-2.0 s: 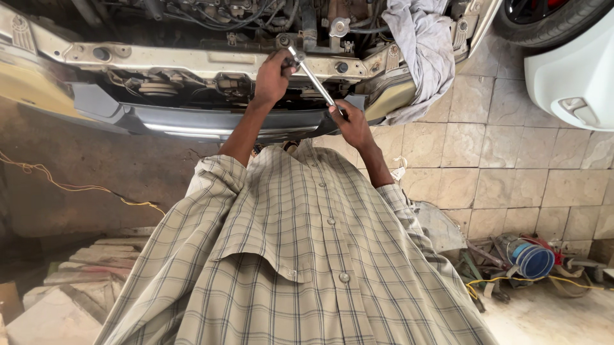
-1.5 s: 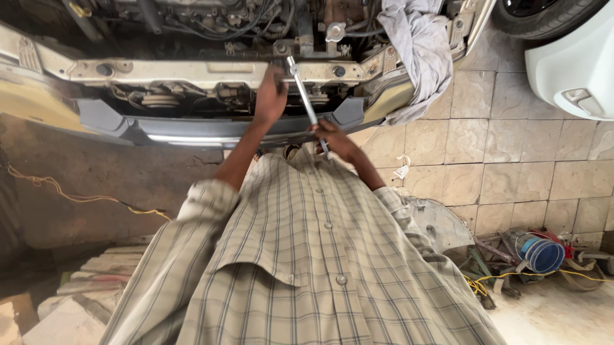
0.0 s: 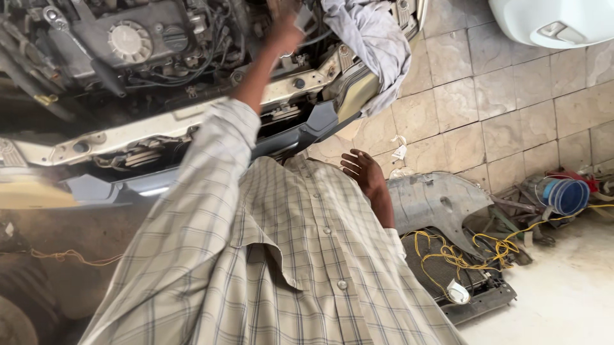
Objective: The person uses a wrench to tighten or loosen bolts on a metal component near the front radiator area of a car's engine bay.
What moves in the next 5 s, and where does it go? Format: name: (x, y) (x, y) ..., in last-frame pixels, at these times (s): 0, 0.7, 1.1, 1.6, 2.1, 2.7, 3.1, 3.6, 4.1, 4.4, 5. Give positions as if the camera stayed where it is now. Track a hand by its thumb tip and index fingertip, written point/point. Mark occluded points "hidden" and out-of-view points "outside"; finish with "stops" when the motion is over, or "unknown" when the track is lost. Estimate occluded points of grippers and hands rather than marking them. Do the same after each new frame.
long chrome socket wrench: hidden (258, 129) (245, 136) (211, 85) (238, 106) (271, 132) (252, 125) (207, 102) (261, 111) (290, 117) (245, 128)
left hand: (296, 30)/(295, 22) (267, 170)/(268, 163) (232, 171)/(226, 168) (154, 62)/(147, 58) (294, 31)/(290, 8) (288, 162)/(288, 157) (247, 183)/(251, 169) (165, 101)/(156, 103) (305, 38)/(302, 25) (316, 135)/(319, 128) (230, 172)/(228, 168)
right hand: (361, 152)/(351, 149) (277, 175)/(270, 175) (237, 173)/(234, 177) (318, 130)/(311, 124) (353, 141)/(346, 137) (302, 144)/(298, 142) (243, 137)/(244, 140) (261, 126)/(253, 128) (367, 156)/(357, 152) (353, 143)/(343, 141) (246, 181)/(243, 182)

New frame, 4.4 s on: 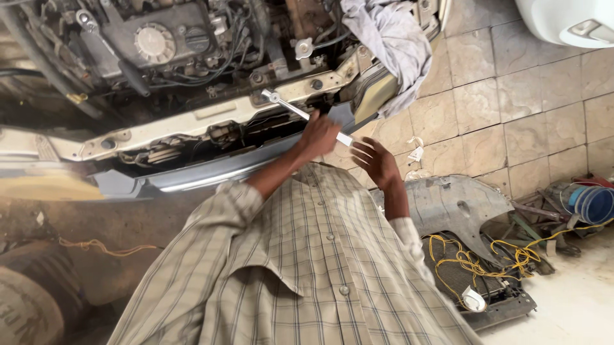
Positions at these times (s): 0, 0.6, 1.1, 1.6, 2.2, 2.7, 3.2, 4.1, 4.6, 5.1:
long chrome socket wrench: (307, 117) (262, 127) (238, 74) (306, 111) (256, 132) (237, 122) (227, 79) (291, 120) (248, 128) (257, 129)
left hand: (332, 135)/(335, 129) (247, 170)/(245, 166) (199, 36)/(181, 27) (349, 127)/(347, 123) (270, 176)/(269, 173) (216, 131)/(221, 134) (206, 60)/(209, 59) (316, 157)/(317, 148) (225, 156)/(225, 159) unknown
right hand: (369, 144)/(359, 142) (261, 179)/(258, 180) (335, 149)/(330, 144) (375, 163)/(364, 160) (245, 138)/(243, 141) (234, 116)/(227, 121) (283, 129)/(270, 133) (323, 163)/(315, 160) (253, 186)/(246, 182) (350, 141)/(343, 137)

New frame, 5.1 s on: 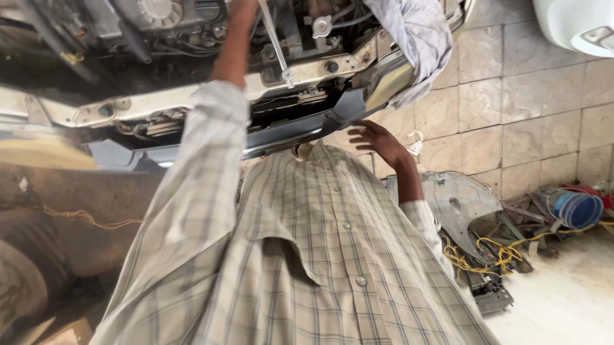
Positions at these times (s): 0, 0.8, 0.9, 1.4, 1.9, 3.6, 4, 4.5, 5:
long chrome socket wrench: (263, 106) (280, 109) (262, 111) (247, 78) hidden hidden (296, 104) (252, 101) (275, 44)
right hand: (360, 128)/(352, 123) (270, 117)/(267, 118) (250, 111)/(248, 114) (252, 100)/(245, 102) (404, 134)/(391, 128) (401, 130)/(389, 124) (305, 118)/(301, 112) (249, 86)/(246, 95) (364, 113)/(350, 110)

